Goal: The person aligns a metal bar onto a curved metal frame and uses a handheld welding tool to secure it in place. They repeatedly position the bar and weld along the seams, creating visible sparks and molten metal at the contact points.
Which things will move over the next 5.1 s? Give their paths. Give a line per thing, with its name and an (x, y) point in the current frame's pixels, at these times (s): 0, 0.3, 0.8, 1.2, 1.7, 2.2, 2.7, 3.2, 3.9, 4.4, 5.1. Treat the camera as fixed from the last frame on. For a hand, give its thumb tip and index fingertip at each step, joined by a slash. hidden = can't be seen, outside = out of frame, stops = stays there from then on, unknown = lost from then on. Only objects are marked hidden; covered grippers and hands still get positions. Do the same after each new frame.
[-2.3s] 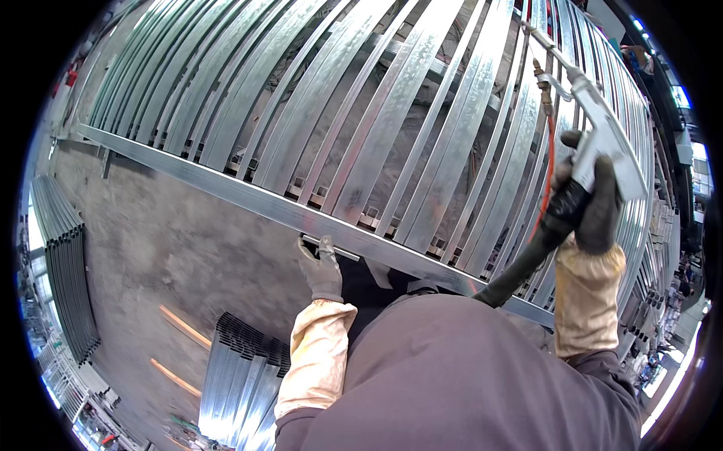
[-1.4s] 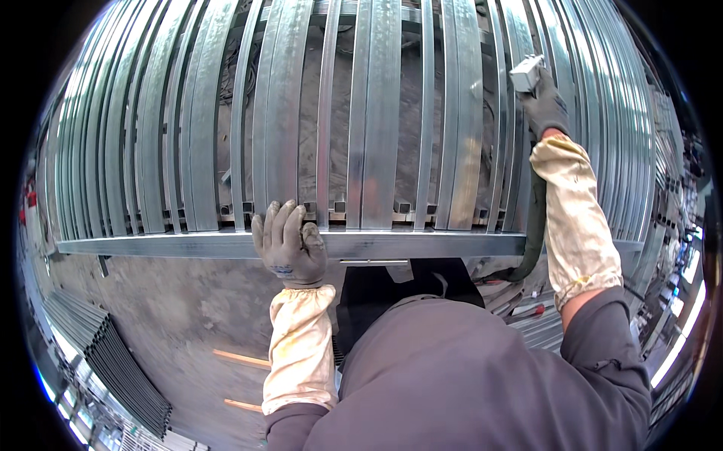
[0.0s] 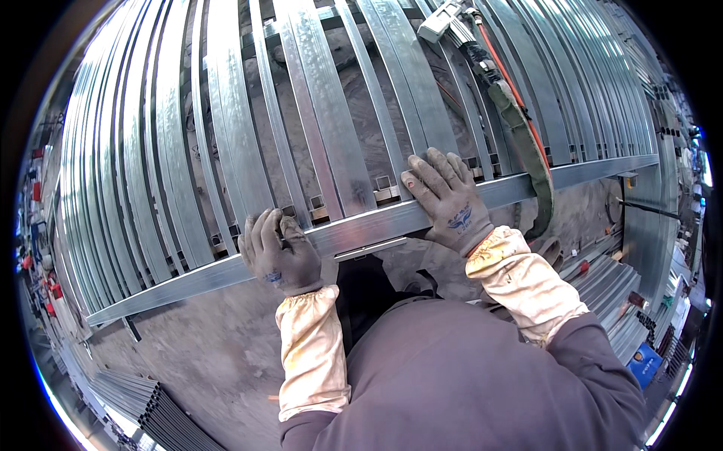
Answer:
left hand: (283, 217)/(277, 211) (286, 219)/(278, 211) (323, 252)/(320, 207) (322, 249)/(326, 189) (324, 249)/(330, 191) (320, 244)/(326, 188) (323, 244)/(333, 188) (333, 230)/(326, 196) (266, 294)/(261, 291) (241, 259)/(231, 253) (246, 257)/(242, 256)
right hand: (409, 226)/(406, 174) (422, 222)/(407, 178) (425, 206)/(410, 168) (416, 224)/(393, 167) (417, 232)/(382, 186) (409, 238)/(380, 191) (376, 249)/(363, 234) (373, 248)/(369, 228) (433, 207)/(450, 197) (505, 187)/(515, 175) (388, 221)/(408, 212)

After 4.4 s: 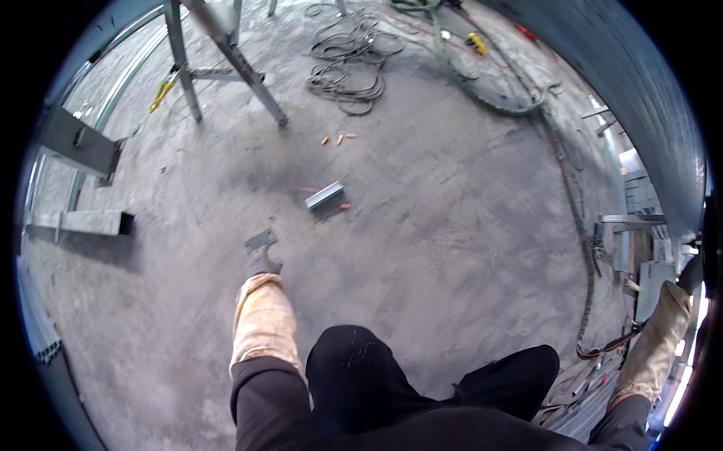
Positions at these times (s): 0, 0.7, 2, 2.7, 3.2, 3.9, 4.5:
small flat metal plate: (261, 240) hidden hidden hidden (708, 252) (685, 251) (683, 251)
left hand: (279, 262)/(263, 245) (284, 264)/(277, 260) (704, 262)/(692, 268) (676, 254)/(666, 269) (677, 240)/(672, 259) (672, 243)/(647, 277) (677, 237)/(656, 273)

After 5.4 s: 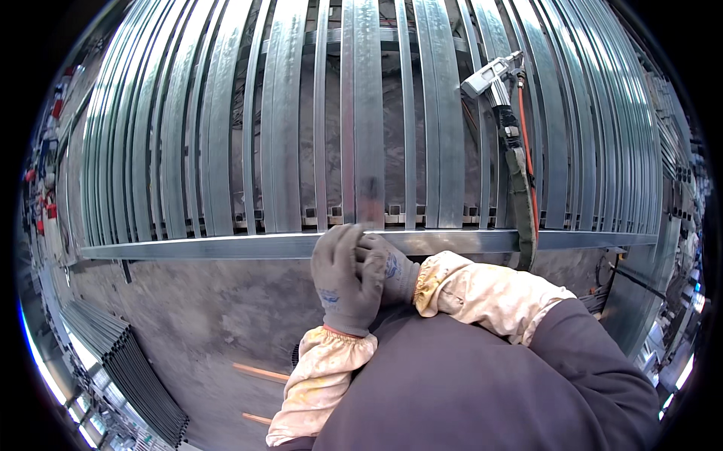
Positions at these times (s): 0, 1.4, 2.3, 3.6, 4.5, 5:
handheld laser welding gun: (489, 77) (489, 77) (489, 77) (489, 77) (604, 102) hidden
left hand: (374, 254)/(356, 227) (339, 253)/(344, 248) (299, 221)/(293, 208) (292, 213)/(287, 204) (287, 213)/(275, 196) (281, 207)/(257, 197)
right hand: (348, 287)/(338, 268) (325, 279)/(315, 277) (331, 251)/(327, 241) (455, 143)/(483, 119) (578, 139)/(588, 123) unknown

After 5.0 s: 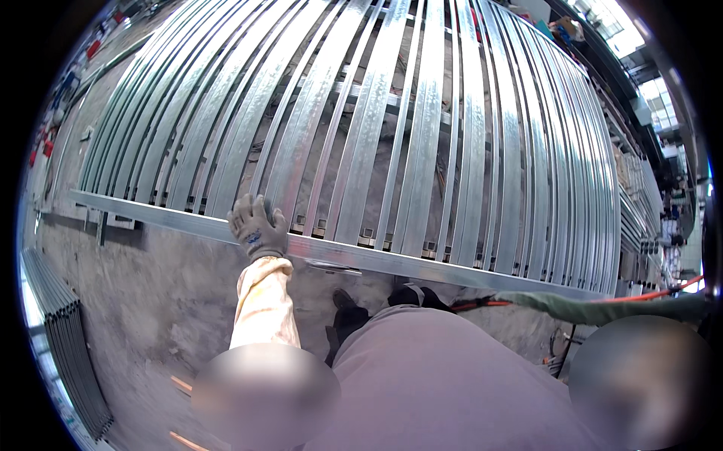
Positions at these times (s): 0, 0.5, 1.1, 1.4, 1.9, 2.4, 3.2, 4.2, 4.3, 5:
handheld laser welding gun: hidden hidden (401, 182) (402, 182) (401, 177) (386, 202) (388, 205) (393, 208) stops
left hand: (276, 212)/(259, 196) (259, 210)/(234, 204) (257, 217)/(237, 208) stops

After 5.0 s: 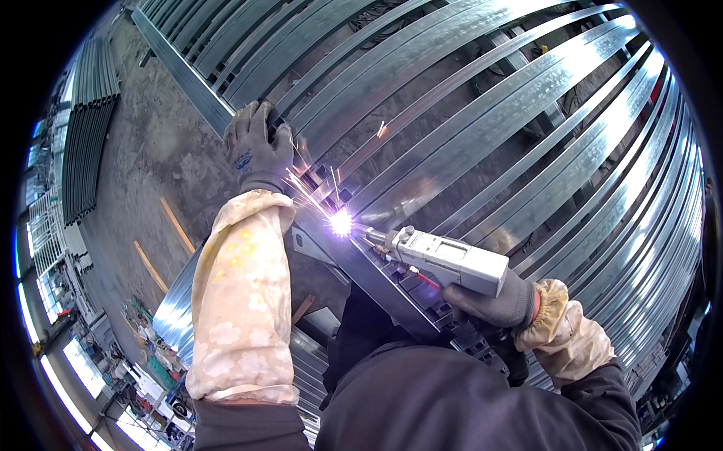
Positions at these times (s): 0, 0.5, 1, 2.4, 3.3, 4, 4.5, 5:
handheld laser welding gun: (446, 259) (449, 264) (452, 270) (457, 282) (461, 290) (466, 297) (497, 300) (644, 438)
right hand: (446, 295)/(430, 253) (447, 303)/(433, 264) (451, 302)/(437, 258) (457, 315)/(441, 269) (460, 326)/(443, 284) (464, 329)/(452, 280) (490, 338)/(479, 298) outside/(627, 415)

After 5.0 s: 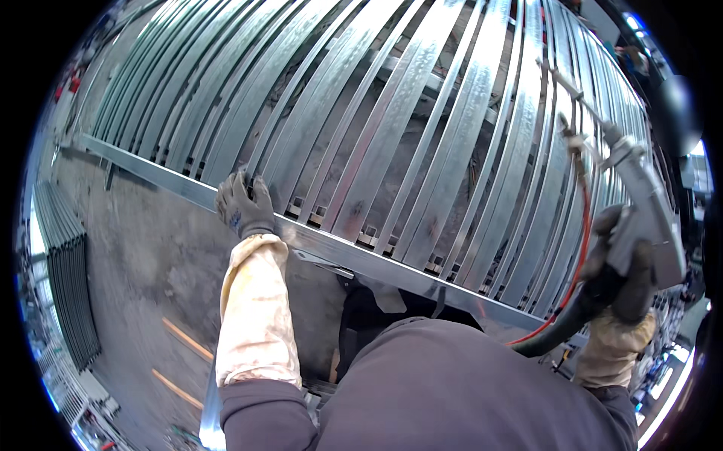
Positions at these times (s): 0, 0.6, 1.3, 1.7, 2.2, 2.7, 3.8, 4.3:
handheld laser welding gun: (642, 197) (566, 226) (483, 252) (451, 253) (436, 247) (439, 244) (442, 243) (454, 206)
left hand: (258, 181)/(241, 174) (497, 428)/(539, 344) outside/(365, 446) outside/(459, 427) outside/(522, 368) (554, 444)/(535, 352) outside/(542, 367) outside/(388, 416)

